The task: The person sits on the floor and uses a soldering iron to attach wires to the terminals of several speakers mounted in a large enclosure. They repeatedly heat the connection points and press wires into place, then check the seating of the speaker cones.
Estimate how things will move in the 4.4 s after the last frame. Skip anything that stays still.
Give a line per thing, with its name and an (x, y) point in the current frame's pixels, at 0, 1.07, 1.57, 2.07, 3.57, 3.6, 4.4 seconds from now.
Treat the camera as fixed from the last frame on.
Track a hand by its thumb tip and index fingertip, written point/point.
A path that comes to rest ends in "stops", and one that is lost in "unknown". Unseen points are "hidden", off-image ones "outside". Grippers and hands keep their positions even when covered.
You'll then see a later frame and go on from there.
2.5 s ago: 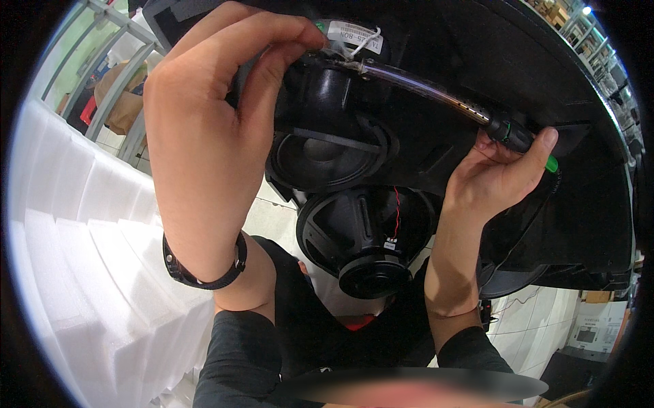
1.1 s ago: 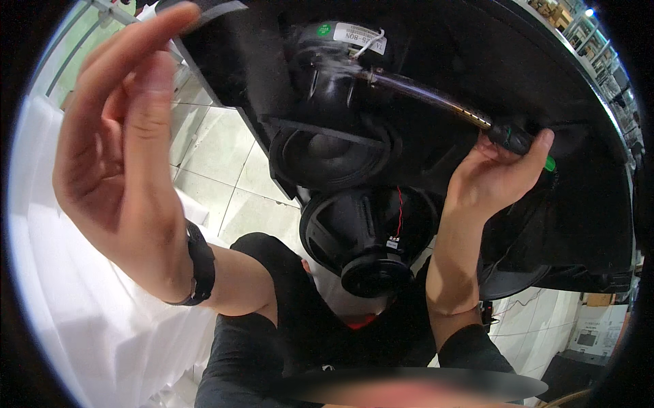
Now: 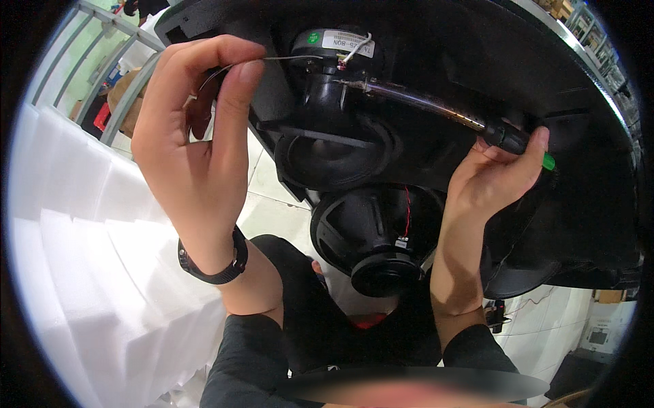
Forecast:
soldering iron with black and green handle: (455, 113) (516, 340) (479, 349) hidden hidden hidden hidden
black horn tweeter with labeled driver: (325, 86) hidden hidden hidden (318, 70) (318, 70) (332, 82)
right hand: (541, 132)/(531, 130) (518, 362)/(513, 355) (480, 363)/(474, 360) (470, 341)/(471, 344) (432, 263)/(450, 237) (412, 245)/(431, 212) (352, 133)/(354, 116)

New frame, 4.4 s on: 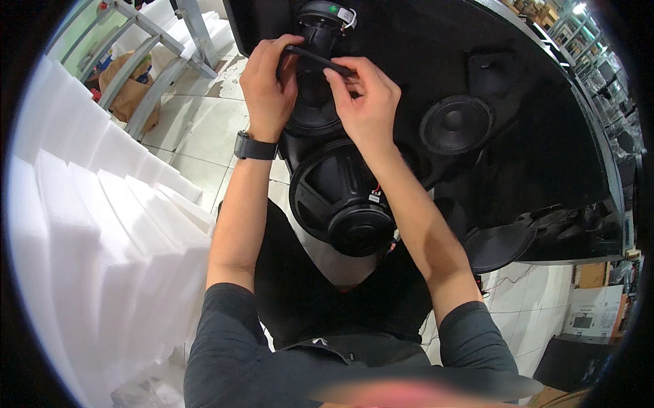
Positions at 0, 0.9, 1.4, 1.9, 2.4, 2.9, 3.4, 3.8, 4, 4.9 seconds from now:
black horn tweeter with labeled driver: (320, 39) (317, 35) (315, 39) (318, 49) (321, 51) (337, 46) (325, 39) (322, 37) (325, 36) (325, 33)
left hand: (290, 57)/(297, 39) (298, 55)/(284, 43) (301, 62)/(286, 56) (299, 73)/(288, 68) (307, 69)/(288, 50) (309, 72)/(308, 49) (295, 58)/(311, 37) (302, 64)/(325, 48) (305, 62)/(328, 48) (308, 58)/(319, 35)
right hand: (332, 72)/(334, 60) (335, 62)/(324, 48) (332, 72)/(318, 56) (337, 81)/(322, 67) (342, 79)/(348, 70) (335, 87)/(347, 77) (322, 77)/(331, 71) (326, 74)/(331, 65) (338, 68)/(343, 54) (350, 77)/(360, 51)

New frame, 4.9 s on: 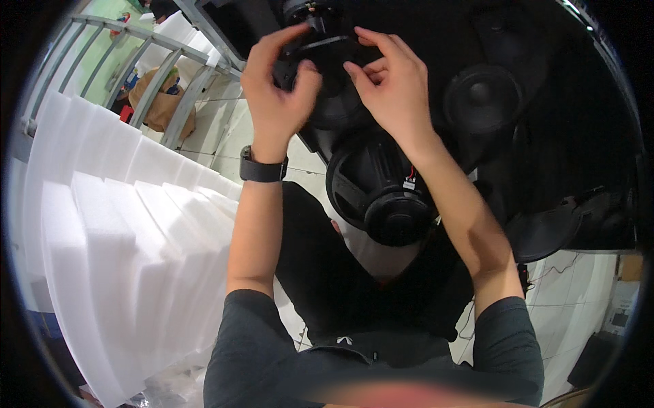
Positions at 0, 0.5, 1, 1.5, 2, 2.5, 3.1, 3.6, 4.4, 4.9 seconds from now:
soldering iron with black and green handle: hidden (521, 301) (509, 304) (504, 306) (515, 300) (533, 288) (516, 111) (436, 27) (421, 25) (424, 26)
thin solder wire: hidden hidden hidden hidden hidden hidden hidden (259, 6) (289, 11) (297, 13)
left hand: (301, 55)/(305, 30) (287, 18)/(279, 7) outside outside outside outside outside (242, 21)/(240, 11) (278, 21)/(277, 15) (285, 18)/(284, 11)
right hand: (352, 65)/(356, 36) (498, 281)/(503, 279) (497, 309)/(492, 305) (508, 316)/(504, 313) (504, 321)/(502, 320) (537, 311)/(533, 301) (576, 164)/(562, 135) (504, 32)/(488, 34) (481, 25)/(467, 27) (484, 25)/(470, 26)

